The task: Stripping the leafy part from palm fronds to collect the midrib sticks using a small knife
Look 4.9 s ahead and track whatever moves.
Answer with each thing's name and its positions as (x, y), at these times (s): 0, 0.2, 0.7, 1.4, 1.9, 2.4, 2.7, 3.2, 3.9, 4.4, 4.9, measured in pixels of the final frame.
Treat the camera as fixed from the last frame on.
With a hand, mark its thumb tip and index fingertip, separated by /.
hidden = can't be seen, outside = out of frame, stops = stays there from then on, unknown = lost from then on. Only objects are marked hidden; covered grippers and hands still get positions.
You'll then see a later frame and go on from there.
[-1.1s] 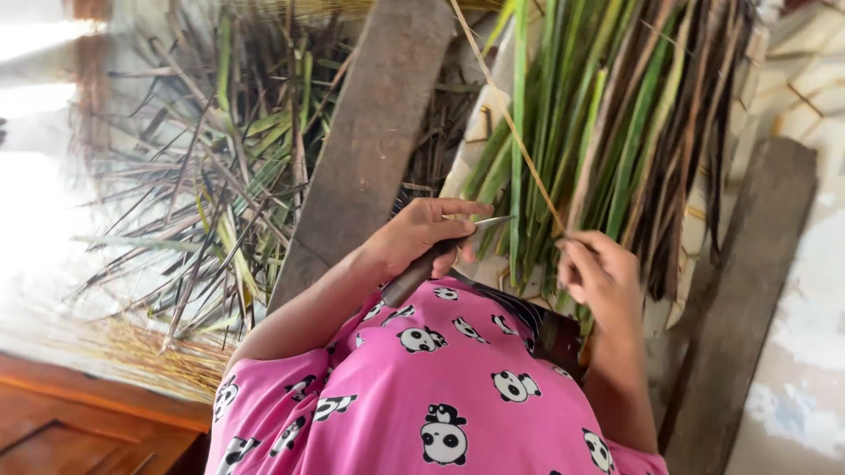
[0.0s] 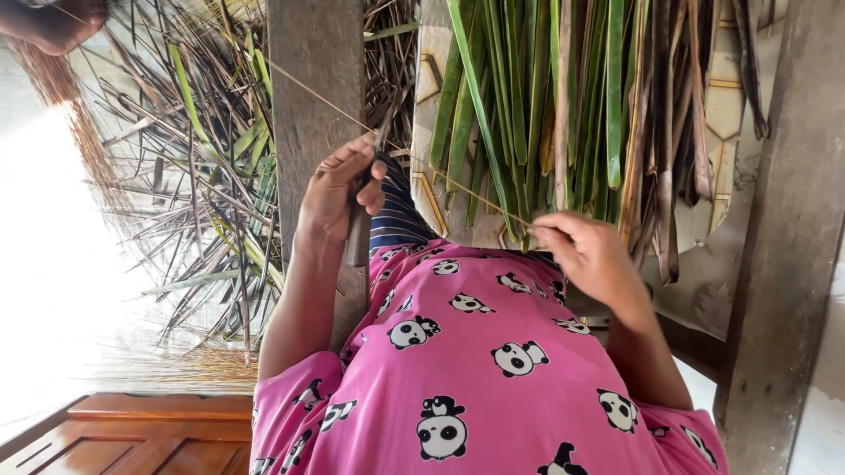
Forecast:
small knife with dark wooden handle: (367, 185) (342, 184) (231, 169) (278, 218) (365, 224) (309, 225) (346, 228) (300, 211) (353, 236) (222, 201) (320, 242)
thin tan palm midrib stick: (396, 148) (420, 159) (777, 260) (749, 205) (574, 199) (514, 201) (506, 222) (500, 237) (507, 237) (504, 239) (511, 234)
left hand: (370, 151)/(376, 140) (342, 141)/(346, 128) (211, 127)/(207, 100) (263, 170)/(288, 167) (368, 203)/(379, 196) (304, 186)/(309, 183) (341, 189)/(348, 172) (293, 175)/(294, 164) (358, 196)/(363, 180) (202, 169)/(203, 159) (309, 200)/(316, 174)
right hand: (546, 232)/(532, 233) (617, 245)/(605, 235) (797, 269)/(783, 264) (621, 154)/(642, 169) (400, 198)/(408, 187) (429, 203)/(415, 187) (411, 195)/(401, 189) (418, 208)/(409, 208) (407, 199)/(395, 205) (429, 204)/(415, 209) (423, 193)/(413, 189)

